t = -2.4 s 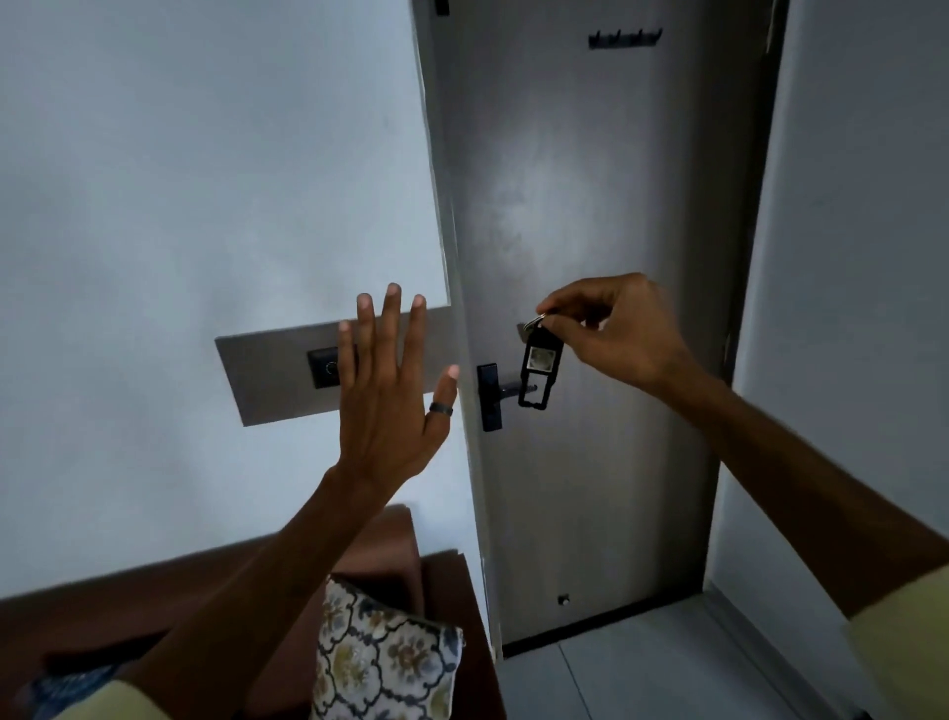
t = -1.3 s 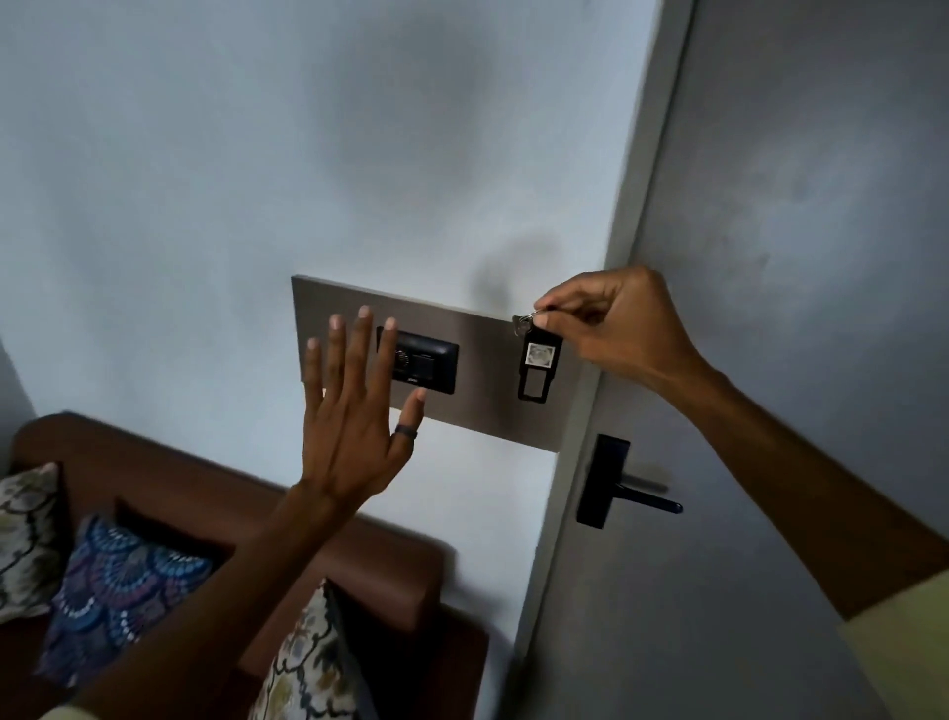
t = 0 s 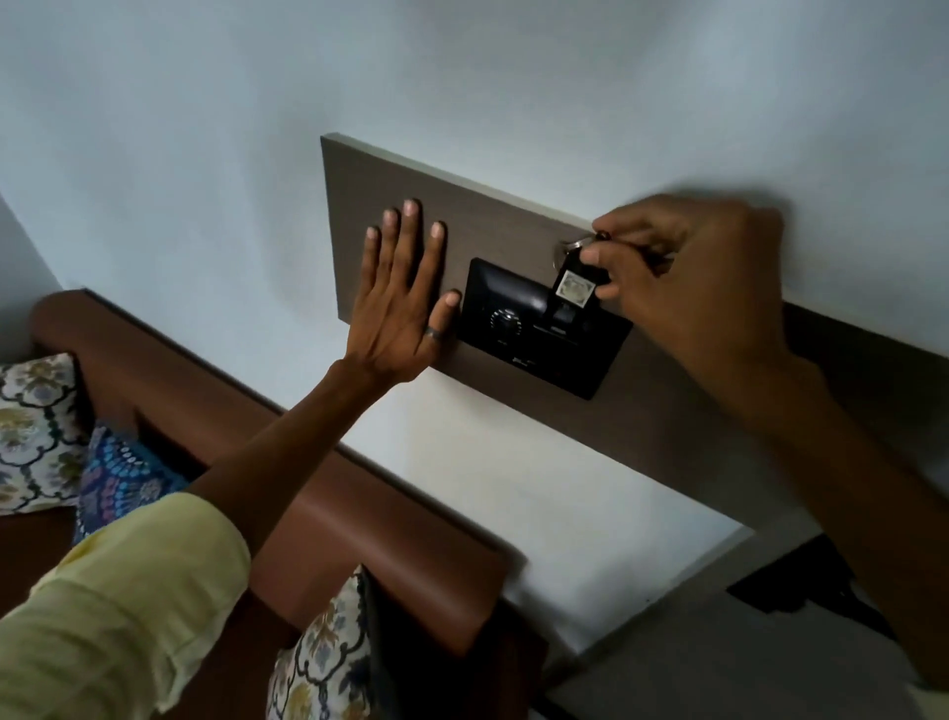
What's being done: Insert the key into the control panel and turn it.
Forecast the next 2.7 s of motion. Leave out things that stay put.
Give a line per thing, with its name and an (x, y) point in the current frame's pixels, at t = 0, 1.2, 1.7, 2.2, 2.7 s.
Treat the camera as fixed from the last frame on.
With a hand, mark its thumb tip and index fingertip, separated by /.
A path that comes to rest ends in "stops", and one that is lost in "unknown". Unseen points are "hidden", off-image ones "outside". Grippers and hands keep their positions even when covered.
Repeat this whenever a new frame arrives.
keys with black fob: (575, 286) (563, 314) (561, 314) (559, 308) (559, 320)
right hand: (593, 243)/(596, 224) (587, 264)/(586, 251) (573, 274)/(565, 263) (574, 282)/(561, 253) (583, 297)/(558, 269)

